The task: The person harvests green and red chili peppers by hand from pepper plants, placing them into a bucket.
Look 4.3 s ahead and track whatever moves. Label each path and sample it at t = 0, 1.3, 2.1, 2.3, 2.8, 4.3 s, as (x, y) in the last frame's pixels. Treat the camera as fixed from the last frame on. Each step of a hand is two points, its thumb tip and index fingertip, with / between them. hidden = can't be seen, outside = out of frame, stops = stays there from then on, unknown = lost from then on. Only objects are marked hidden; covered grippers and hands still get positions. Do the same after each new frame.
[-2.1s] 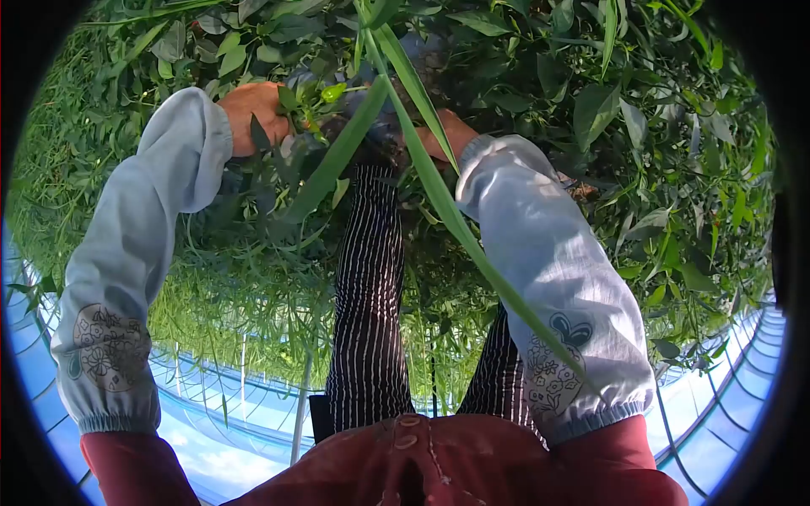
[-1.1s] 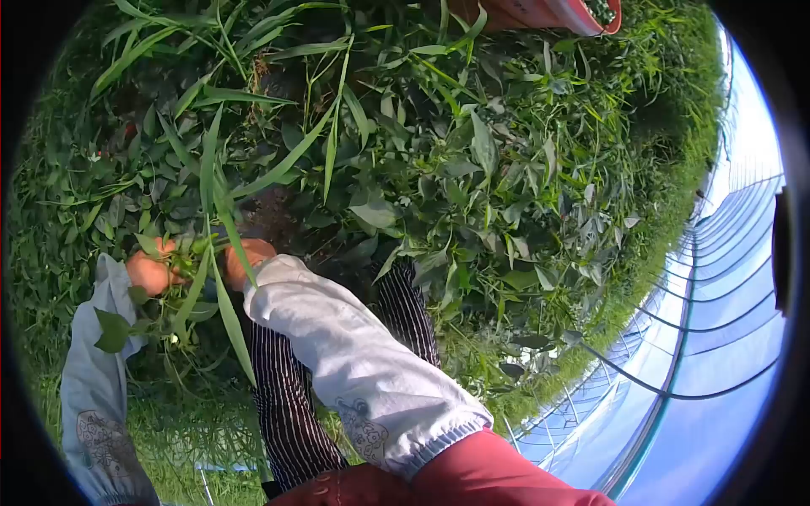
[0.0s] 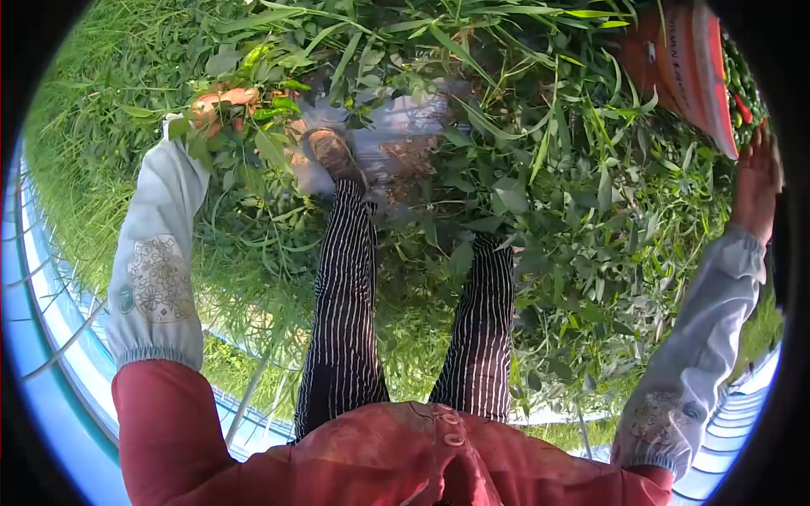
leafy pepper branch: (240, 116) (247, 101) (245, 100) (247, 98) (248, 108) (241, 100)
bunch of green chili peppers: hidden hidden hidden hidden (293, 151) (276, 195)
left hand: (248, 92)/(254, 101) (254, 89)/(268, 98) (259, 78)/(273, 84) (262, 80)/(278, 90) (272, 93)/(288, 103) (248, 76)/(258, 84)

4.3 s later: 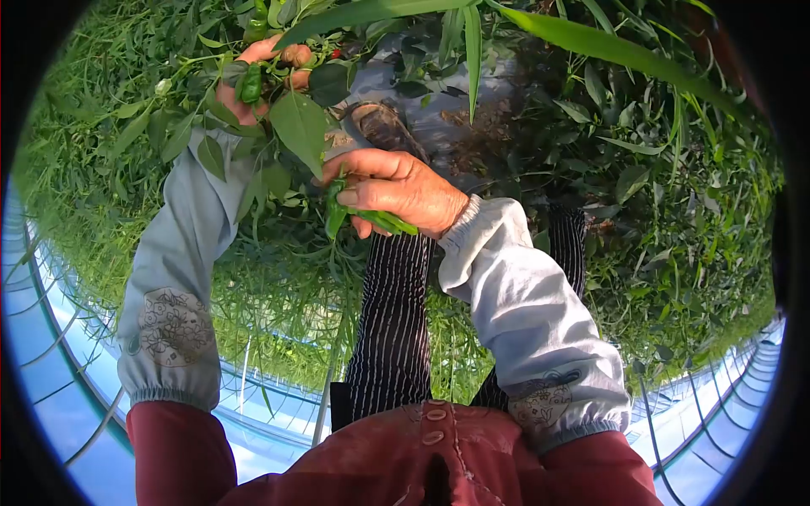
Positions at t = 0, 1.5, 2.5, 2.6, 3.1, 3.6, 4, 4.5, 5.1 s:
bunch of green chili peppers: (361, 215) (472, 190) (499, 178) (501, 177) (495, 176) (512, 154) (506, 99) (467, 96) (486, 145)
pair of green chili peppers: hidden hidden hidden hidden (444, 65) (432, 49) (440, 83) (446, 102) hidden
left hand: (271, 45)/(288, 55) (299, 162)/(328, 138) (390, 157)/(407, 126) (407, 137)/(409, 108) (456, 54)/(426, 44) (420, 16)/(427, 26) (440, 42)/(424, 40) (464, 58)/(459, 62) (471, 78)/(463, 72)
right hand: (346, 196)/(327, 190) (475, 165)/(460, 156) (511, 142)/(490, 140) (512, 144)/(492, 140) (496, 151)/(485, 144) (519, 131)/(506, 124) (495, 106)/(503, 85) (469, 116)/(470, 97) (477, 151)/(472, 150)

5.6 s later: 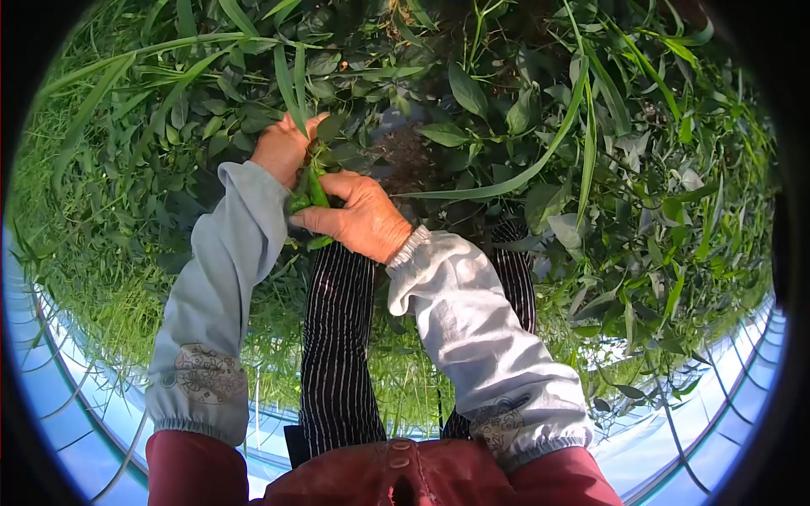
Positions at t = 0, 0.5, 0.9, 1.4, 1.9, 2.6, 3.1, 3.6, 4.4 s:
bunch of green chili peppers: (313, 202) (319, 299) (323, 296) (336, 266) (359, 236) hidden hidden hidden hidden
small green chili pepper: hidden hidden hidden (353, 98) (283, 77) (327, 84) (343, 96) hidden hidden
left hand: (320, 110)/(318, 119) (314, 125)/(304, 96) (399, 76)/(402, 65) (346, 111)/(353, 80) (293, 85)/(290, 76) (335, 105)/(320, 70) (336, 123)/(328, 86) (298, 148)/(293, 85) (286, 117)/(275, 121)
right hand: (304, 219)/(307, 202) (306, 316)/(296, 297) (315, 326)/(305, 302) (320, 291)/(313, 262) (334, 236)/(334, 211) unknown

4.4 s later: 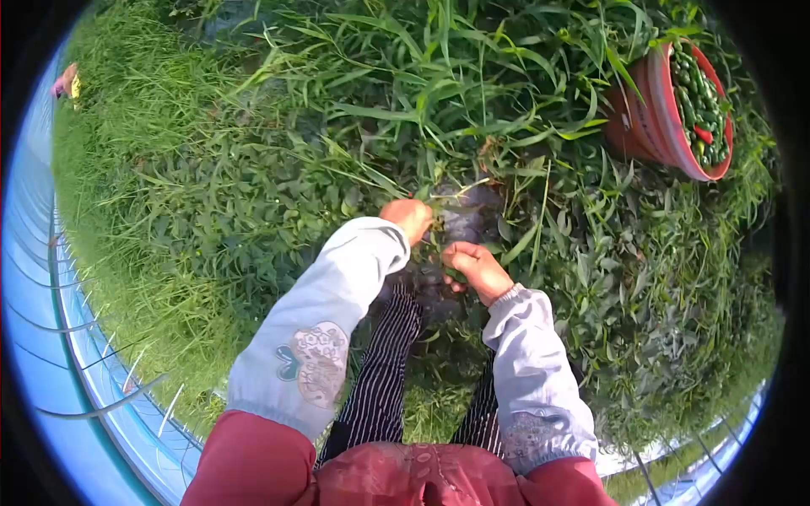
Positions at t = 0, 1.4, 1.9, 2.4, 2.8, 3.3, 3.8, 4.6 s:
leafy pepper branch: hidden (368, 209) (360, 226) (356, 246) (349, 260) (364, 262) (369, 288) (352, 303)
red and brownish chili peppers: hidden hidden (381, 233) (381, 233) (362, 238) (378, 290) (395, 342) (380, 269)
left hand: (427, 224)/(419, 223) (356, 212)/(360, 216) (375, 234)/(377, 235) (364, 235)/(366, 245) (351, 243)/(350, 258) (374, 259)/(373, 264) (360, 295)/(361, 287) (336, 308)/(348, 304)
right hand: (447, 258)/(445, 263) (379, 222)/(387, 208) (365, 265)/(375, 256) (382, 275)/(378, 265) (360, 251)/(366, 237) (375, 277)/(379, 273) (386, 333)/(387, 338) (381, 246)/(376, 245)

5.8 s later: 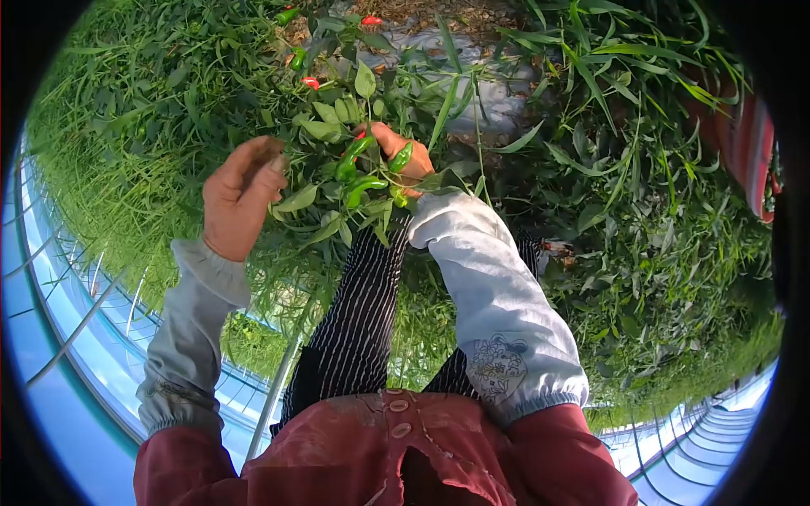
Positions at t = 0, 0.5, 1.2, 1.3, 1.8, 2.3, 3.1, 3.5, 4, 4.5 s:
leafy pepper branch: (348, 164) (356, 140) (353, 132) (365, 136) (380, 124) (377, 167) (367, 161) (373, 162) (377, 166) (370, 165)
red and brownish chili peppers: (362, 134) (363, 130) (364, 124) (364, 123) (376, 132) (387, 141) stops
handful of green and red chili peppers: (359, 187) (411, 191) (368, 209) (310, 134) (374, 155) (378, 267) (315, 108) (315, 126) (315, 136) (318, 141)
left hand: (277, 174)/(278, 143) (412, 201)/(397, 162) (406, 192)/(386, 170) (331, 128)/(322, 118) (366, 172)/(367, 138) (395, 261)/(390, 243) (308, 114)/(313, 95) (299, 145)/(310, 119) (310, 145)/(314, 126) (320, 151)/(321, 134)
right hand: (357, 163)/(359, 134) (373, 132)/(360, 102) (356, 149)/(351, 118) (364, 146)/(363, 118) (366, 146)/(368, 100) (373, 184)/(351, 161) (378, 179)/(363, 158) stops

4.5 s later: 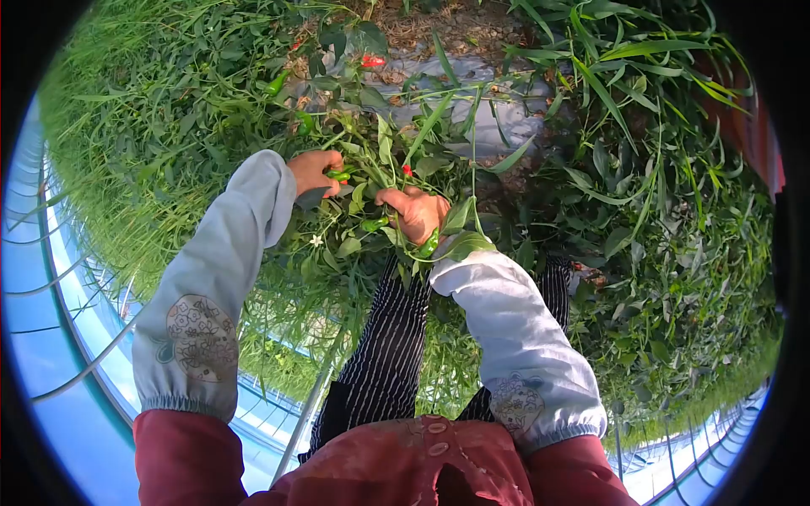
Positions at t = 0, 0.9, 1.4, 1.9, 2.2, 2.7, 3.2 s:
leafy pepper branch: (382, 209) (397, 213) (398, 211) (405, 214) (422, 210) (481, 155) hidden
red and brownish chili peppers: (408, 171) (412, 171) (413, 171) (415, 177) (449, 185) (511, 201) (610, 359)
handful of green and red chili peppers: (337, 177) (324, 159) (334, 155) (344, 184) (353, 218) (407, 199) (635, 260)
left hand: (337, 190)/(337, 172) (338, 170)/(333, 157) (346, 171)/(332, 153) (353, 202)/(350, 173) (365, 235)/(369, 207) (422, 185)/(428, 185) (652, 277)/(641, 242)
right hand: (402, 219)/(381, 198) (405, 215)/(385, 200) (408, 219)/(391, 201) (397, 213)/(391, 194) (412, 200)/(404, 177) (526, 173)/(525, 164) (644, 323)/(610, 282)

